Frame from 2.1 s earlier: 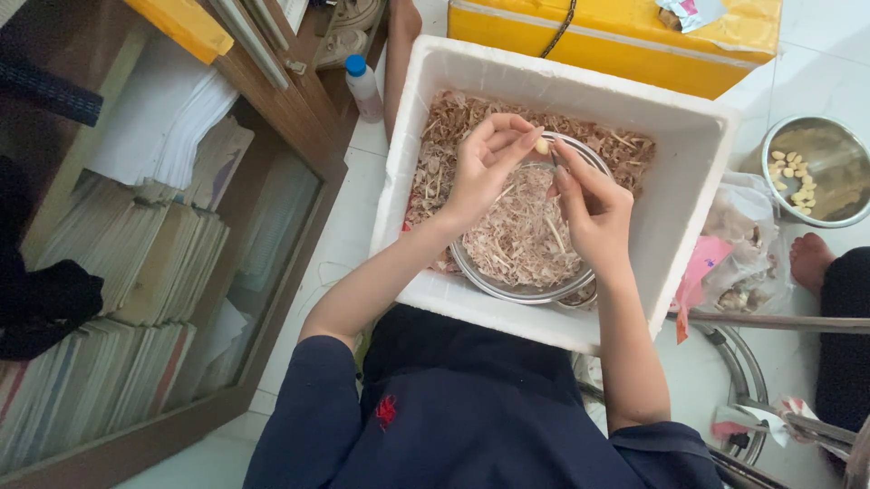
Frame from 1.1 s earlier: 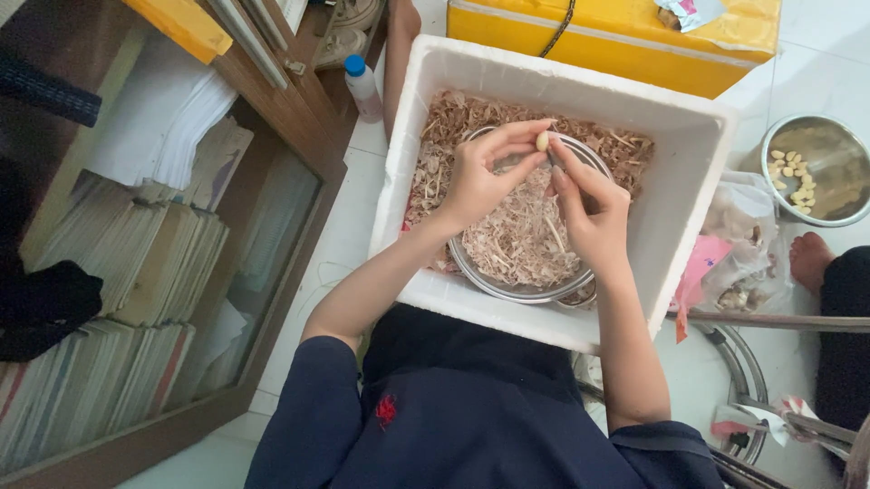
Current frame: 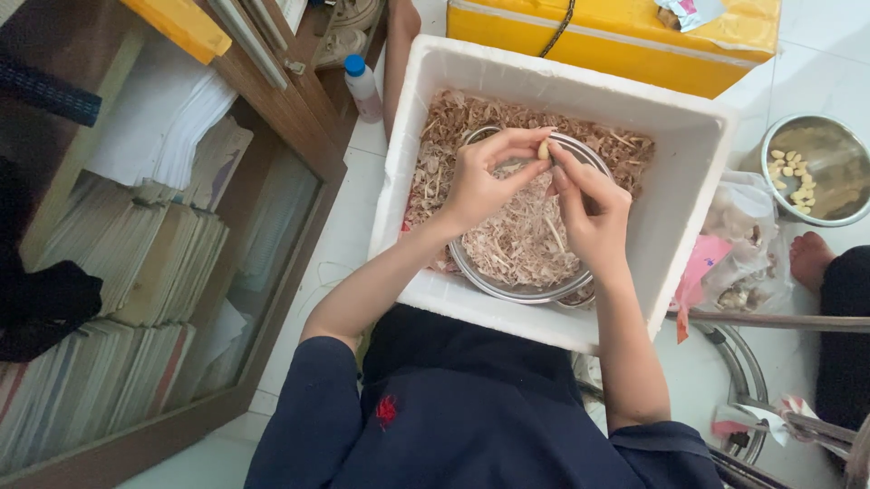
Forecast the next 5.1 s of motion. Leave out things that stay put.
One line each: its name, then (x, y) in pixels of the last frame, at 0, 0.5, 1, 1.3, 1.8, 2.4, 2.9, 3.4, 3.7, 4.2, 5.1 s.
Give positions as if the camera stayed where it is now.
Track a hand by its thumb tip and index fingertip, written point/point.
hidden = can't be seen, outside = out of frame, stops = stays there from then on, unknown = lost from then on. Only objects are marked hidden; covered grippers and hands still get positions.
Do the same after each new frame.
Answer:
garlic clove: (544, 151) (544, 151) (544, 153) (543, 153) (542, 152) (541, 151) (544, 154) (548, 159) (550, 160) (554, 165) (548, 156)
right hand: (559, 168)/(553, 142) (560, 168)/(553, 142) (558, 170)/(551, 146) (562, 168)/(556, 146) (558, 173)/(552, 145) (558, 172)/(550, 146) (561, 169)/(552, 145) (569, 166)/(561, 143) (571, 163)/(563, 141) (580, 161)/(574, 138) (567, 167)/(559, 143)

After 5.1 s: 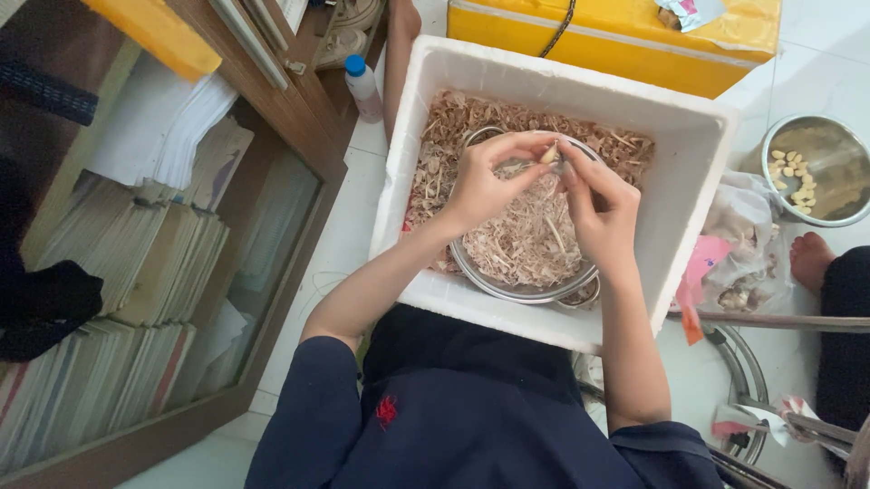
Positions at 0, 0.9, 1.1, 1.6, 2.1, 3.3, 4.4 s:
left hand: (550, 169)/(554, 134) (552, 167)/(556, 144) (552, 167)/(557, 145) (547, 158)/(557, 137) (545, 156)/(548, 130) (544, 146)/(547, 135) (541, 140)/(546, 138)
right hand: (568, 167)/(560, 143) (577, 161)/(567, 137) (587, 159)/(579, 134) (573, 169)/(564, 142) (570, 170)/(558, 145) (566, 176)/(558, 150) (571, 161)/(564, 141)

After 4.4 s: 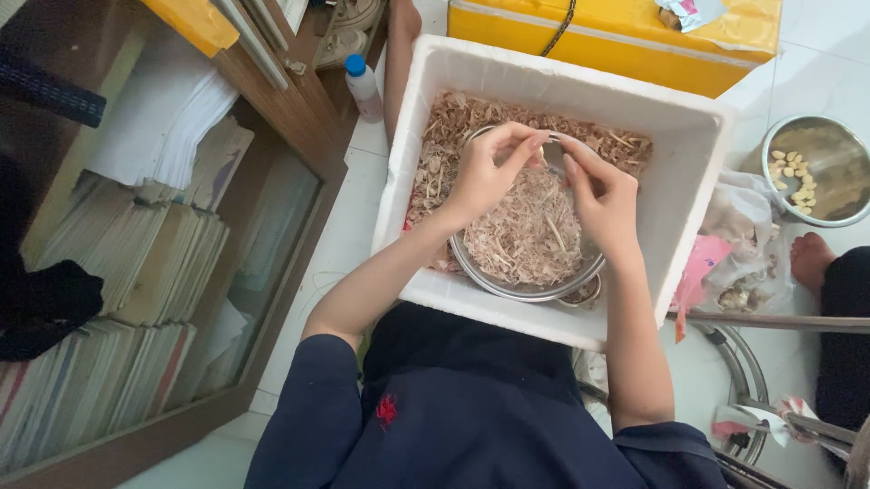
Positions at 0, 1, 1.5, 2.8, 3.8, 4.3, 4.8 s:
left hand: (540, 139)/(544, 138) (534, 119)/(543, 109) (530, 119)/(532, 113) (527, 129)/(532, 123) (538, 139)/(543, 133) (541, 140)/(545, 132) (543, 144)/(545, 128)
right hand: (570, 160)/(563, 140) (561, 168)/(556, 152) (561, 165)/(558, 139) (544, 174)/(542, 142) (553, 171)/(549, 142) stops

